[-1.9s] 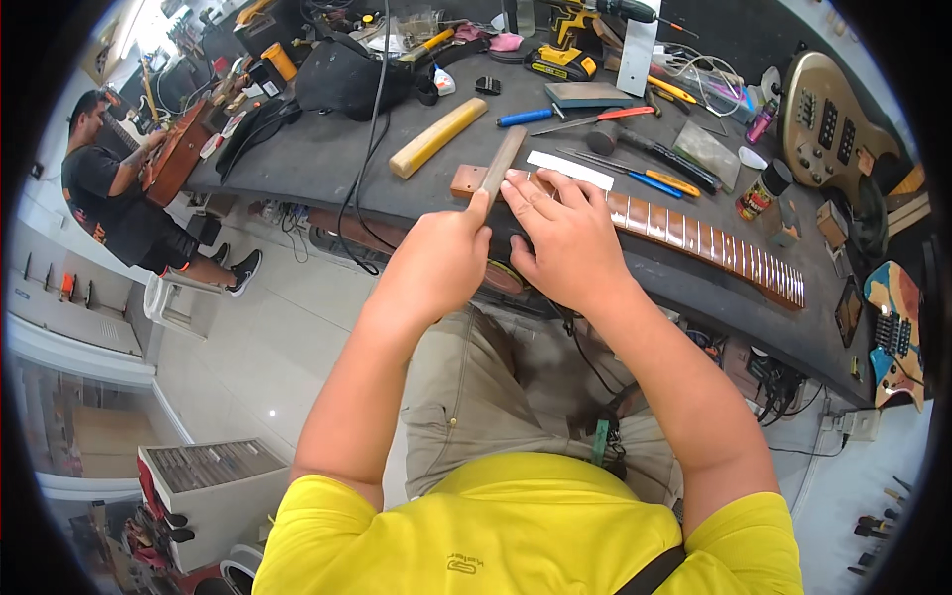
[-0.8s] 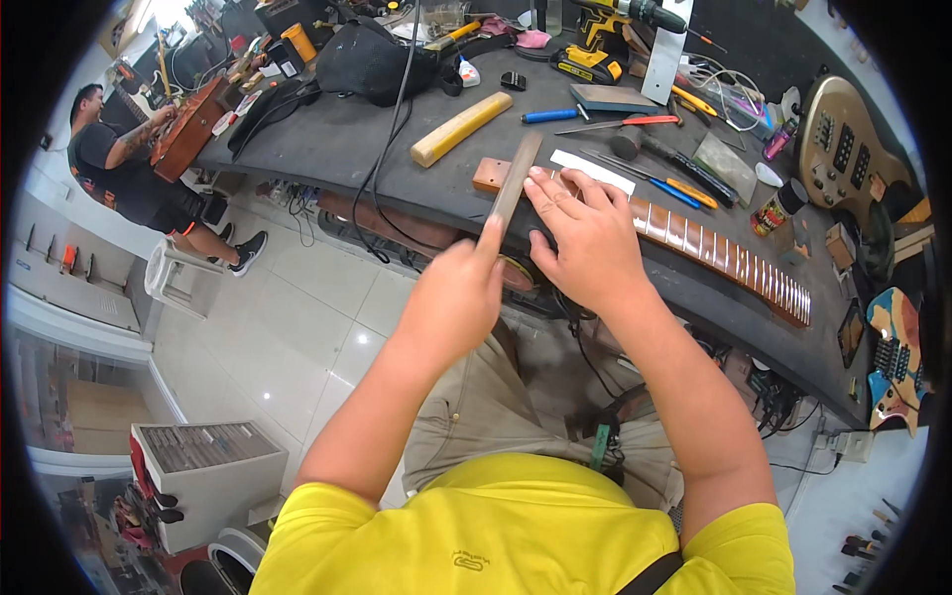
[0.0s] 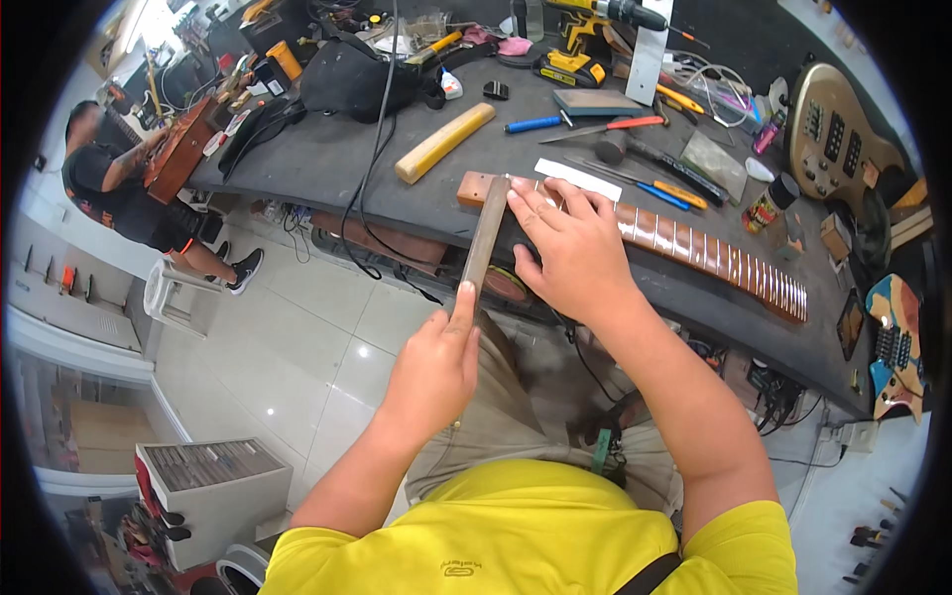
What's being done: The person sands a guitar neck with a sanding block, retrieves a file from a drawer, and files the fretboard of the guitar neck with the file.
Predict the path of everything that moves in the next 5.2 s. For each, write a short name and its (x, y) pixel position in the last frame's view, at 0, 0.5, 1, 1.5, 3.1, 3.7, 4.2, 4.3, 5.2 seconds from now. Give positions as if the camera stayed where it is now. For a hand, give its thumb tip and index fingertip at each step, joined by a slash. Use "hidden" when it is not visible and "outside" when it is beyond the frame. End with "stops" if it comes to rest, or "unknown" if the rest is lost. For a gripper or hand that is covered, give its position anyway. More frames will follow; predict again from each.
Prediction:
flat metal file with orange handle: (474, 271) (485, 200) (477, 252) (481, 216) (484, 211) (487, 190) (465, 262) (479, 215) (477, 246)
left hand: (475, 314)/(473, 260) (476, 268)/(477, 221) (470, 298)/(472, 248) (476, 265)/(480, 214) (474, 258)/(478, 209) (476, 252)/(477, 206) (464, 295)/(466, 248) (477, 262)/(479, 217) (468, 294)/(468, 245)

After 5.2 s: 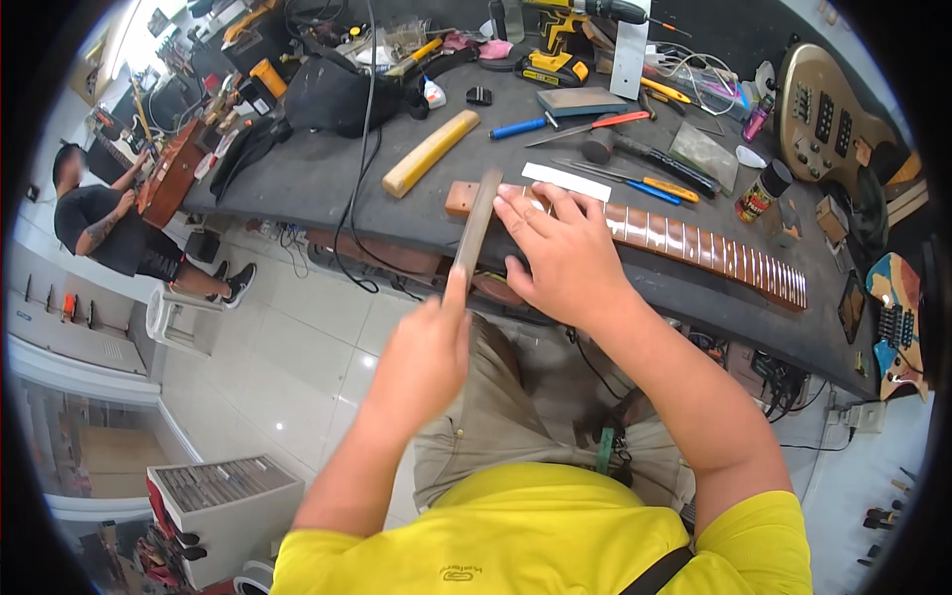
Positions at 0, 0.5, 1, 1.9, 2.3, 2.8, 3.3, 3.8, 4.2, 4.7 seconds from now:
flat metal file with orange handle: (466, 257) (466, 220) (465, 245) (468, 217) (472, 200) (415, 165) (364, 133) (356, 142) (353, 146) (363, 137)
left hand: (461, 306)/(457, 257) (467, 274)/(462, 218) (460, 305)/(455, 250) (465, 281)/(463, 232) (465, 267)/(463, 218) (425, 214)/(414, 171) (370, 146)/(356, 120) (363, 151)/(350, 124) (357, 155)/(346, 128) (377, 146)/(360, 120)

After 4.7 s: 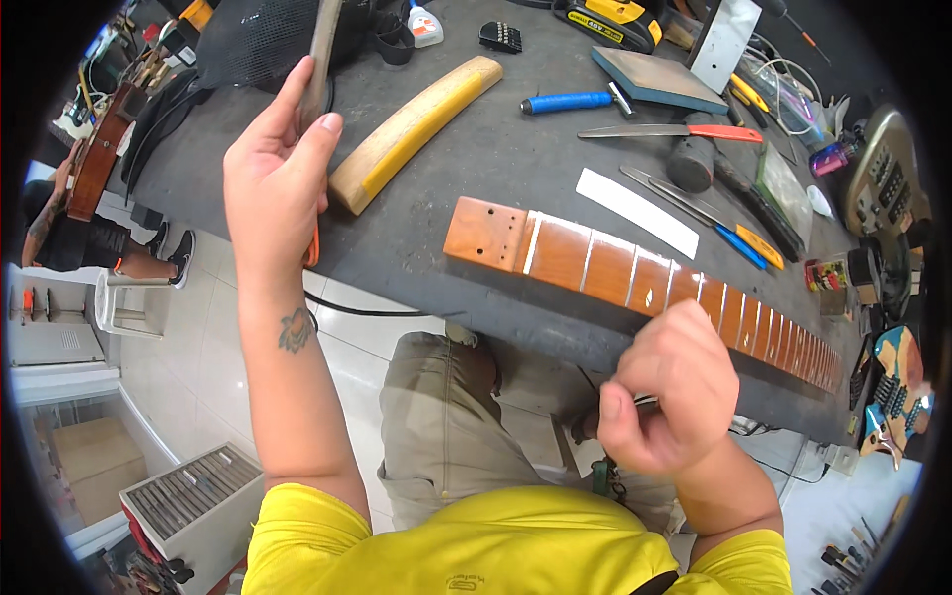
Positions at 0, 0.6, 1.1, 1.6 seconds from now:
flat metal file with orange handle: (315, 92) (322, 91) (321, 84) (332, 75)
wooden fretted guitar neck: (652, 283) (692, 282) (695, 270) (704, 299)
right hand: (599, 373)/(628, 378) (568, 245)/(570, 209) (578, 228)/(566, 189) (504, 252)/(516, 228)

